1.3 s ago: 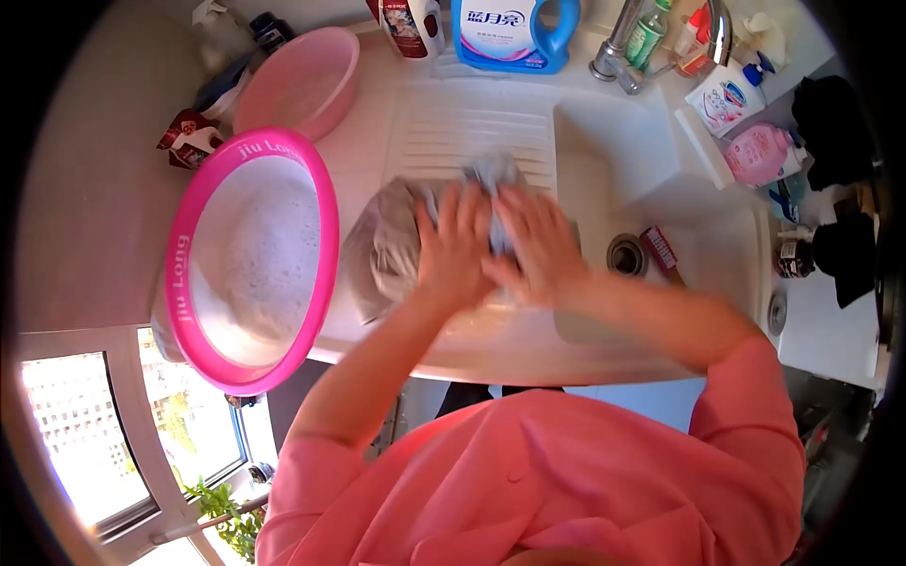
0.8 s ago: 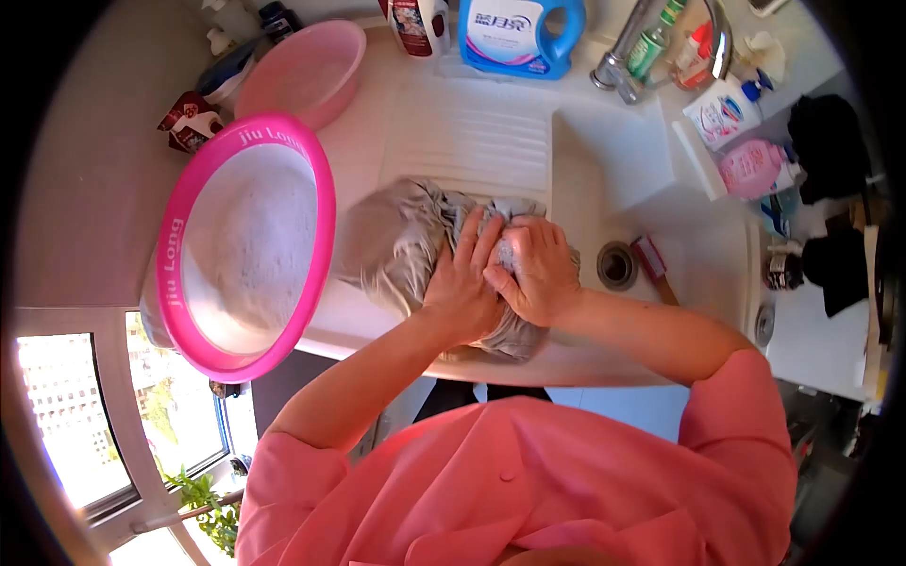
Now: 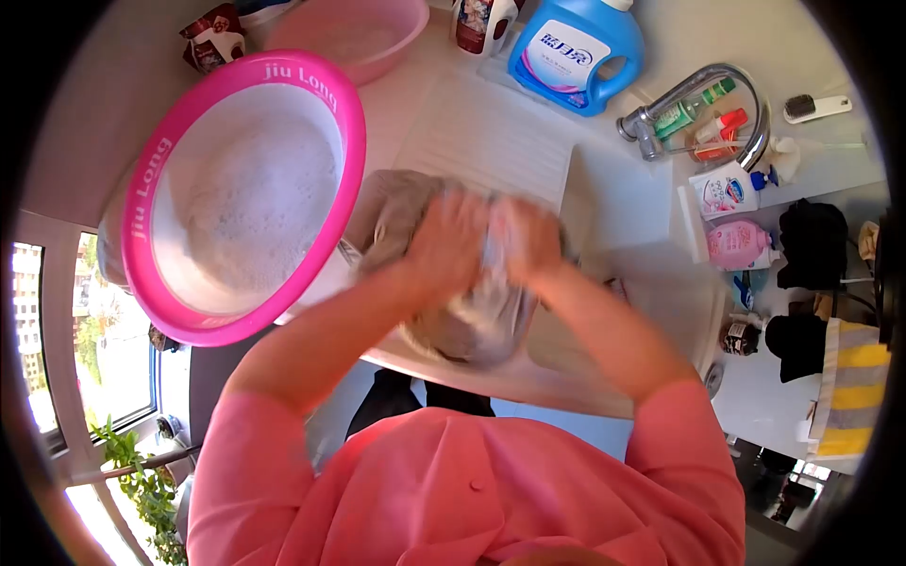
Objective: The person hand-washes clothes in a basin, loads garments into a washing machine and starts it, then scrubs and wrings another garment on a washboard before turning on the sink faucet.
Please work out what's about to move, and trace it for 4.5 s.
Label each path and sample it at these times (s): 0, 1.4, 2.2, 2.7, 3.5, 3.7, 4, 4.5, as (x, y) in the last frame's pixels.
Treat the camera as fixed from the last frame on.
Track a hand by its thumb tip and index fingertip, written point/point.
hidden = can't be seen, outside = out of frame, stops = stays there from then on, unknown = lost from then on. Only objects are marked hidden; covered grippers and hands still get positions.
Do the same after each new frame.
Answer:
light grey garment: (456, 266) (477, 222) (464, 313) (493, 287) (523, 322) (451, 300) (442, 301) (432, 301)
left hand: (478, 269)/(483, 210) (454, 310)/(465, 260) (340, 291)/(362, 288) (322, 282)/(342, 269) (337, 349)/(342, 320) (365, 339)/(398, 319) (327, 306)/(368, 283) (327, 344)/(337, 328)
right hand: (488, 222)/(498, 212) (515, 301)/(525, 267) (588, 323)/(596, 281) (764, 203)/(755, 185) (746, 278)/(707, 222) (444, 431)/(417, 383) (518, 286)/(532, 244) (498, 252)/(502, 232)

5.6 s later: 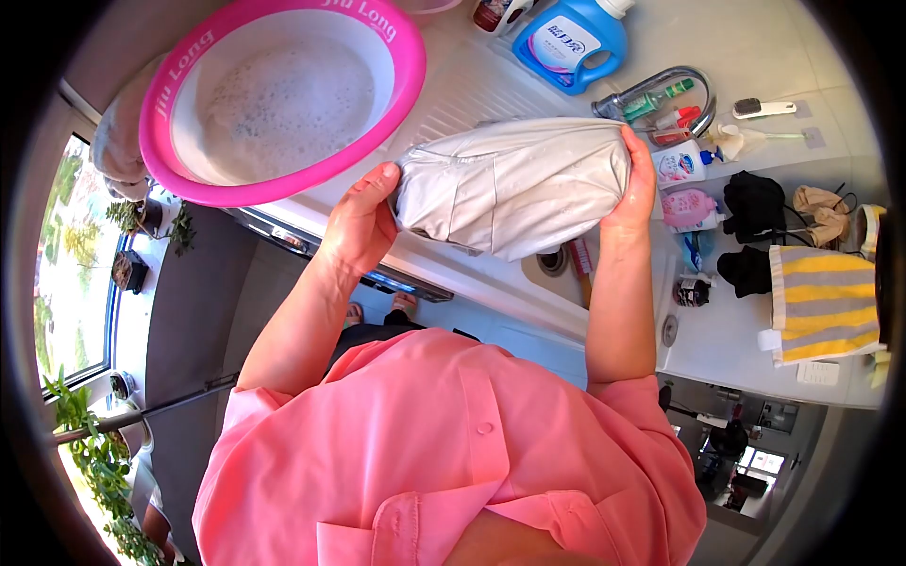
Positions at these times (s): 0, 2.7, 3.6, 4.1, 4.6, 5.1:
light grey garment: (510, 184) (591, 90) (490, 148) (493, 142) (493, 137) (507, 140)
left hand: (393, 164)/(414, 169) (513, 48)/(517, 44) (475, 147)/(483, 125) (475, 114)/(475, 104) (479, 103)/(478, 95) (514, 140)/(515, 100)
right hand: (630, 128)/(609, 123) (792, 52)/(764, 38) (496, 139)/(505, 126) (489, 106)/(497, 99) (485, 101)/(495, 89) (551, 128)/(531, 123)

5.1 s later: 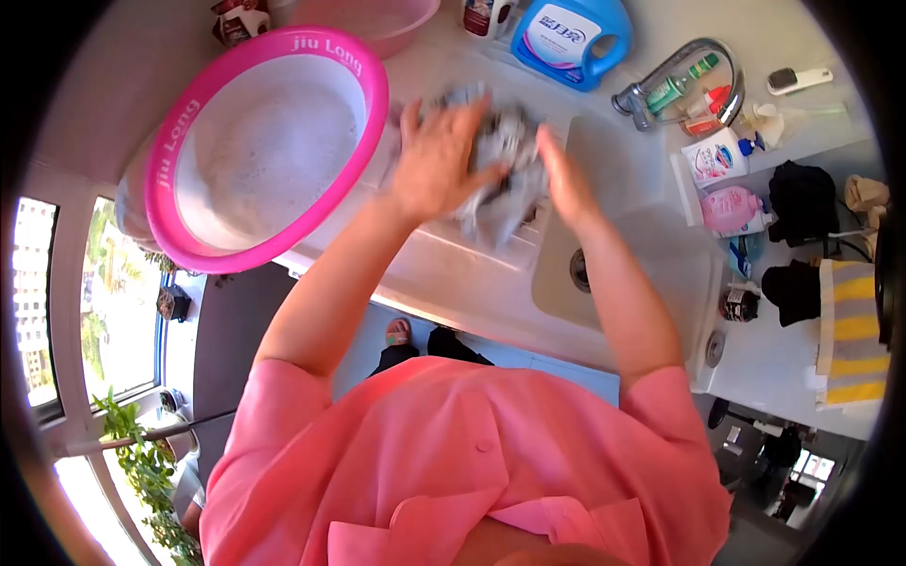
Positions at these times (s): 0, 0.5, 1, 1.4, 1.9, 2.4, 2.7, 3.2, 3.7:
light grey garment: (488, 163) (463, 233) (482, 201) (482, 194) (518, 132) (489, 220) (496, 159) (496, 179) (506, 172)
left hand: (491, 164)/(484, 117) (475, 256)/(468, 212) (478, 193)/(473, 166) (484, 201)/(476, 163) (504, 161)/(522, 131) (482, 262)/(481, 206) (491, 135)/(483, 96) (493, 173)/(494, 133) (491, 167)/(461, 112)
right hand: (538, 141)/(522, 136) (474, 225)/(487, 195) (485, 175)/(494, 157) (489, 175)/(498, 155) (602, 69)/(569, 76) (492, 244)/(495, 233) (494, 121)/(528, 106) (493, 173)/(518, 140) (502, 161)/(530, 131)

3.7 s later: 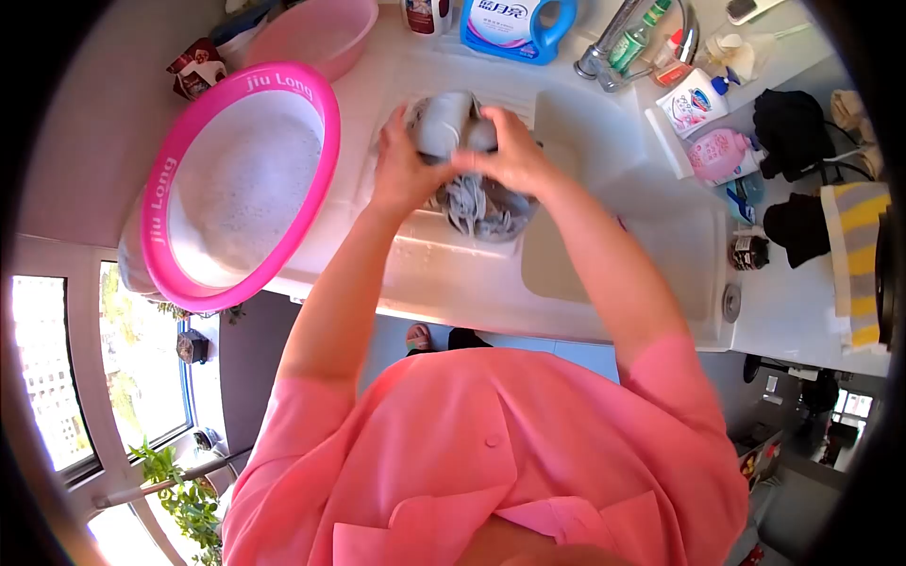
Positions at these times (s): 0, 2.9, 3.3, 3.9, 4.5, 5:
light grey garment: (470, 163) hidden (494, 79) (612, 62) (594, 28) (479, 66)

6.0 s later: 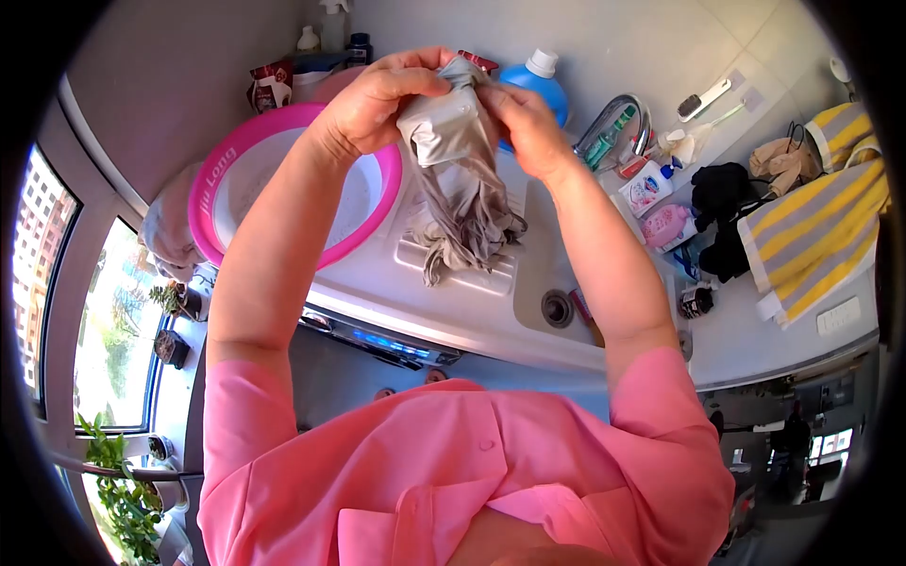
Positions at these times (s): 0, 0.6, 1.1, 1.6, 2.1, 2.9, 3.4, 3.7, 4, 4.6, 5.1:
light grey garment: (460, 170) (510, 145) (471, 177) (361, 267) (336, 311) (465, 231) (488, 226) (482, 228) (481, 231) (458, 246) (455, 225)
left hand: (448, 88)/(471, 79) (424, 197)/(419, 173) (350, 232)/(361, 238) (234, 308)/(252, 315) (256, 352)/(272, 354) (357, 311)/(357, 296) (353, 264)/(357, 269) (347, 256)/(357, 258) (350, 253)/(362, 247) (376, 230)/(417, 231) (409, 225)/(428, 168)
right hand: (491, 85)/(471, 97) (607, 10)/(584, 16) (590, 43)/(563, 57) (462, 124)/(454, 153) (388, 189)/(408, 218) (622, 108)/(620, 110) (628, 128)/(610, 134) (628, 132)/(613, 138) (633, 138)/(615, 142) (508, 216)/(504, 207) (494, 216)/(486, 219)

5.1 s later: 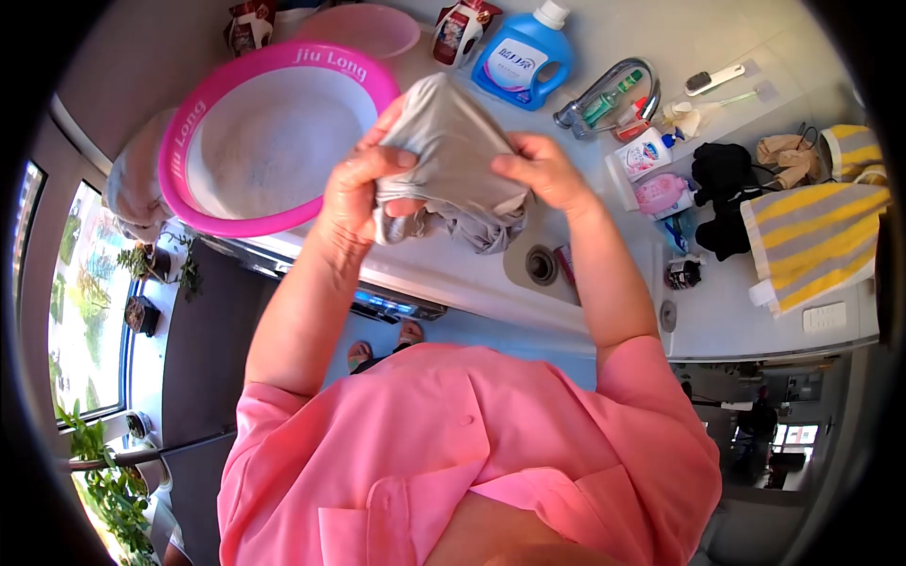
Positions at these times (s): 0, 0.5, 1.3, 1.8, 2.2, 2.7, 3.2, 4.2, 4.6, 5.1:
light grey garment: (453, 167) (528, 152) (560, 174) (566, 180) (535, 135) (480, 119) (468, 109) (570, 144) (592, 141) (605, 144)
left hand: (402, 163)/(427, 101) (375, 72)/(406, 35) (401, 98)/(451, 59) (458, 75)/(481, 62) outside unknown
right hand: (496, 161)/(485, 164) (637, 150)/(629, 159) (689, 169)/(670, 154) (693, 174)/(675, 163) (595, 152)/(587, 145) (580, 119)/(559, 122) (572, 106)/(556, 109) (706, 75)/(664, 76) (780, 112)/(745, 74) unknown

